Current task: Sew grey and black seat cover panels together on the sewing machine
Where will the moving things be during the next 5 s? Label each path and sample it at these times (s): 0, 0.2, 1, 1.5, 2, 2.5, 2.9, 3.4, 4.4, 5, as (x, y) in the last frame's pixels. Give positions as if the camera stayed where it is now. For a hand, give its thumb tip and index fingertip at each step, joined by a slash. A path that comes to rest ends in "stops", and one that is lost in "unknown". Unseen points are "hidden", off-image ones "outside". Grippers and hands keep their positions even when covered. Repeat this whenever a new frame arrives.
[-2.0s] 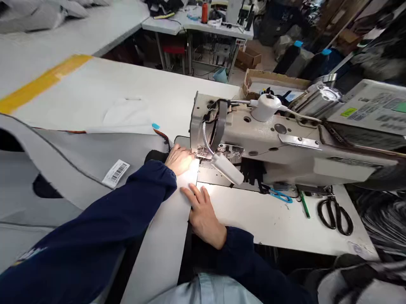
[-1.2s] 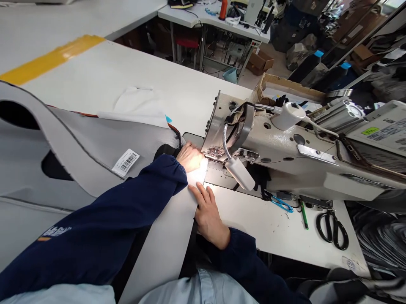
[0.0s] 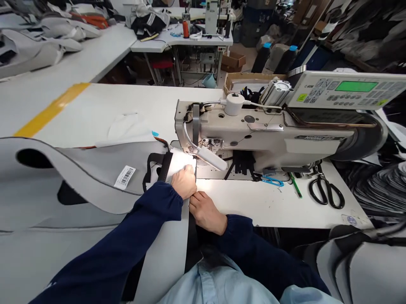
grey and black seat cover: (101, 194) (103, 195) (116, 190) (107, 198) stops
short black elastic strip: hidden hidden hidden (210, 186) (184, 184) (193, 180) (191, 188) (195, 180) (197, 198) (197, 190)
short black elastic strip: hidden hidden hidden hidden (191, 198) (226, 175) (257, 186) stops
left hand: (189, 180)/(191, 174) (190, 174)/(192, 167) (197, 187)/(200, 177) (197, 183)/(202, 186) (197, 182)/(194, 186) (202, 181)/(195, 185) (187, 170)/(186, 172) (198, 185)/(198, 179) (192, 193)/(186, 204) (193, 187)/(195, 190)
right hand: (190, 209)/(189, 210) (195, 201)/(191, 203) unknown

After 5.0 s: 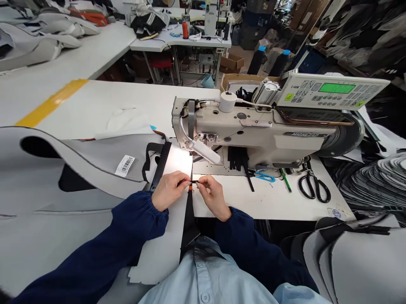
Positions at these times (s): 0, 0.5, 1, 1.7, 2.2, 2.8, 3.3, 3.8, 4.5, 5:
grey and black seat cover: (101, 187) (104, 186) (104, 184) (105, 183) (106, 183) (105, 184) (104, 186) (107, 189) (102, 185) (106, 175)
short black elastic strip: (192, 182) (187, 160) (188, 156) (185, 153) (183, 150) stops
short black elastic strip: hidden hidden hidden hidden hidden (230, 160) (207, 165) stops
left hand: (188, 180)/(190, 183) (182, 160)/(184, 164) (185, 156)/(186, 159) (185, 152)/(187, 151) (186, 169)/(189, 159) (186, 168)/(189, 158) (187, 180)/(189, 167) (182, 186)/(184, 185) (182, 199)/(187, 194) (184, 186)/(186, 188)
right hand: (199, 185)/(198, 187) (193, 197)/(187, 195) (189, 196)/(186, 196) (188, 197)/(186, 197) (195, 194)/(187, 192) (227, 170)/(223, 165) (197, 218)/(191, 203) (195, 223)/(182, 212) (182, 234)/(182, 235) (181, 214)/(180, 212)

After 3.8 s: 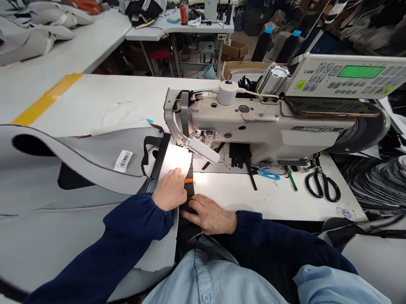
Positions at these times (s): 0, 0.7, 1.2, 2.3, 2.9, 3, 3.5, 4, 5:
grey and black seat cover: (101, 190) (99, 184) (102, 173) (95, 155) (103, 157) (102, 155) (106, 145) (110, 139) (77, 159)
left hand: (180, 186)/(183, 184) (180, 199)/(186, 193) (182, 185)/(185, 188) (183, 168)/(188, 167) (177, 190)/(190, 182) (176, 190)/(190, 184) (179, 178)/(190, 177) (180, 169)/(190, 170) (178, 164)/(185, 167)
right hand: (194, 223)/(181, 212) (181, 234)/(181, 235) (180, 214)/(179, 211) (175, 179)/(168, 178) (185, 198)/(181, 192) (184, 200)/(180, 193) (179, 193)/(177, 189) (177, 186)/(176, 183) (192, 172)/(177, 166)

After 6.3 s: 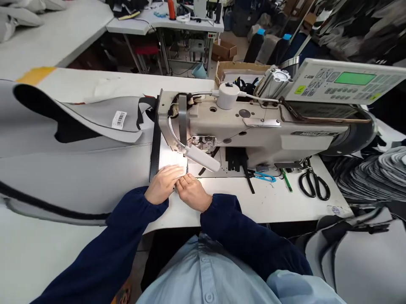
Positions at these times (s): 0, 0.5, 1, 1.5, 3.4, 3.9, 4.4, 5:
grey and black seat cover: (88, 148) (85, 148) (75, 153) (63, 164) (48, 172) (59, 178) (70, 167) (83, 162)
left hand: (176, 175)/(185, 172) (175, 174)/(183, 173) (176, 160)/(179, 161) (164, 182)/(171, 170) (153, 180)/(161, 180) (161, 189)/(164, 190) (167, 177)/(175, 167) (178, 173)/(185, 164)
right hand: (178, 185)/(174, 179) (178, 183)/(175, 179) (188, 178)/(178, 172) (175, 197)/(172, 202) unknown

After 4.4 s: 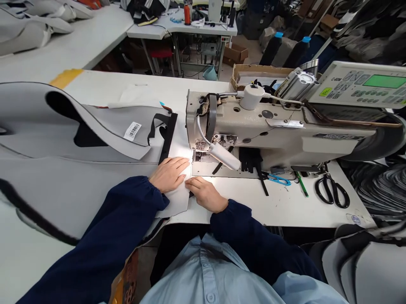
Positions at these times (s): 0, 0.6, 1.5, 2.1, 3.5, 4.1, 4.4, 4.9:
grey and black seat cover: (100, 158) (111, 153) (109, 157) (112, 157) (114, 147) (116, 144) (113, 148) (113, 138)
left hand: (183, 173)/(190, 164) (193, 170)/(199, 162) (189, 181)/(196, 177) (191, 199)/(201, 187) (192, 180)/(200, 166) (191, 176)/(200, 166) (186, 186)/(199, 176) (189, 173)/(199, 168)
right hand: (194, 188)/(183, 188) (209, 192)/(194, 184) (205, 190)/(191, 189) (203, 197)/(200, 205) (199, 189)/(194, 192) (196, 188)/(190, 186) (196, 193)/(189, 192) (191, 186)/(187, 180)

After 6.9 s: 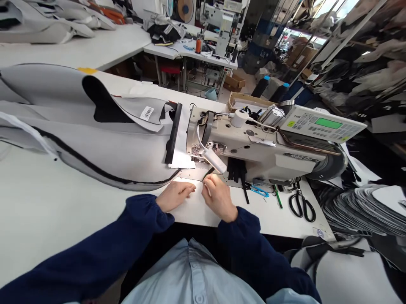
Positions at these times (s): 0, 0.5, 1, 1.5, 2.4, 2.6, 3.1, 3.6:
grey and black seat cover: (108, 133) (108, 133) (108, 133) (108, 133) (111, 130) (111, 129) (114, 128) (118, 125)
short black elastic strip: (208, 173) (194, 195) (197, 191) (193, 189) (192, 160) stops
left hand: (195, 185)/(194, 193) (193, 194)/(193, 198) (200, 192)/(198, 194) (190, 189)/(190, 193) (186, 158)/(188, 156) (186, 156)/(190, 153) (184, 168)/(192, 162) (178, 161)/(188, 158)
right hand: (204, 186)/(201, 187) (208, 193)/(204, 196) (203, 190)/(202, 193) (200, 186)/(198, 191) (179, 182)/(184, 174) (178, 182)/(184, 174) (181, 182)/(183, 173) (179, 180)/(183, 171)

